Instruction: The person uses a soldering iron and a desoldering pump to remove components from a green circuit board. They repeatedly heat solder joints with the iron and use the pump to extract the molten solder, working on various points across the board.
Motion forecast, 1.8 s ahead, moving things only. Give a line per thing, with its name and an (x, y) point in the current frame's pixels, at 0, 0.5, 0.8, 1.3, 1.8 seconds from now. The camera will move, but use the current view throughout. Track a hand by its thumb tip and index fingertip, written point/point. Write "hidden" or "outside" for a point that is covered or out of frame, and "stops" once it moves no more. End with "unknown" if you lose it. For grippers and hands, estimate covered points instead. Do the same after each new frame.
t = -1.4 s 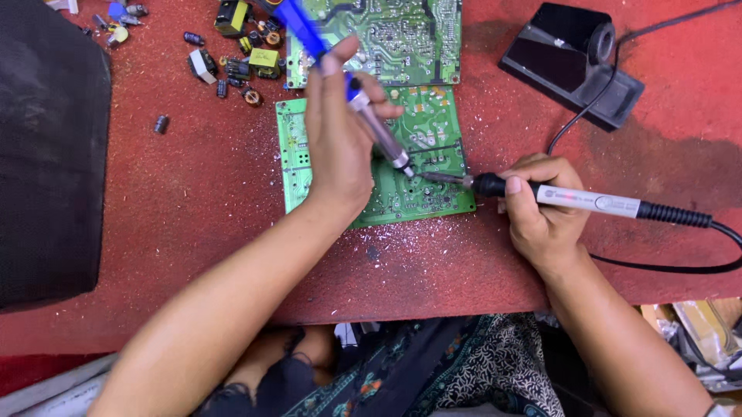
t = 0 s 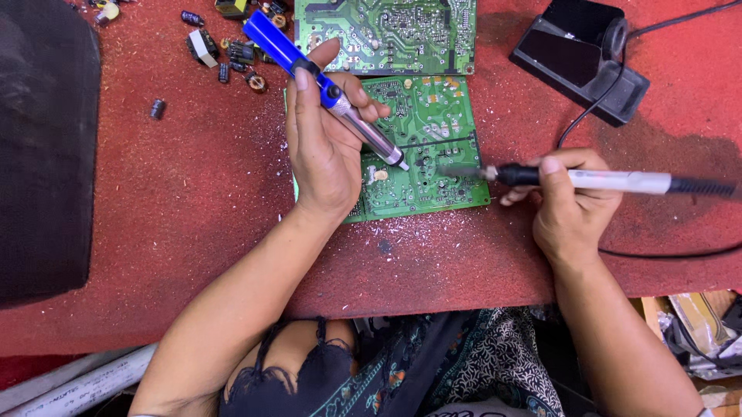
white and black soldering iron: (586, 180) (581, 176) (578, 177) (533, 265) (518, 272)
right hand: (547, 158)/(545, 171) (545, 156)/(540, 167) (542, 156)/(540, 167) (488, 241)/(505, 219) (476, 246)/(489, 233)

